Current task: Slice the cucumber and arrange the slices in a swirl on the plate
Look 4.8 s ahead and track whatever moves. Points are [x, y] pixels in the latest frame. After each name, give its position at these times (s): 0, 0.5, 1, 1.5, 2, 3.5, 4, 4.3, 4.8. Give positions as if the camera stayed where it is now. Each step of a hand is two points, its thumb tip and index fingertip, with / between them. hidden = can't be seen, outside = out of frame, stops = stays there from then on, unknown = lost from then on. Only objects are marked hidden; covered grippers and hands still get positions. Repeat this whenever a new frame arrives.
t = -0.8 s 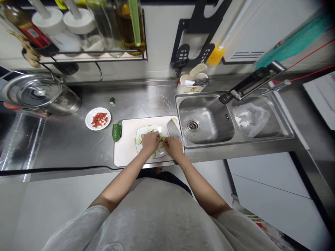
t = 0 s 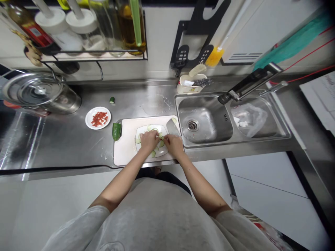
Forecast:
left hand: [158, 136]/[157, 136] [146, 130]/[145, 129] [150, 130]/[148, 129] [149, 129]/[147, 129] [116, 126]/[115, 125] [102, 116]/[103, 116] [104, 116]/[105, 118] [99, 114]/[101, 117] [96, 109]/[97, 115]
right hand: [166, 138]/[165, 140] [156, 131]/[156, 131] [153, 130]/[155, 131] [156, 127]/[156, 128] [167, 127]/[168, 128] [164, 131]/[165, 132] stops

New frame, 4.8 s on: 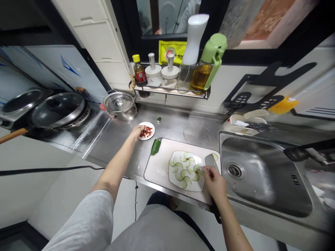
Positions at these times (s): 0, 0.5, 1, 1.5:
small red chili piece: [143, 129] [169, 152] [185, 182] [184, 181]
left hand: [147, 125]/[146, 129] [168, 150]/[168, 153] [185, 183]/[183, 184] [184, 183]/[182, 184]
right hand: [203, 169]/[203, 170] [200, 175]/[198, 176] [188, 186]/[186, 187] [187, 186]/[186, 188]

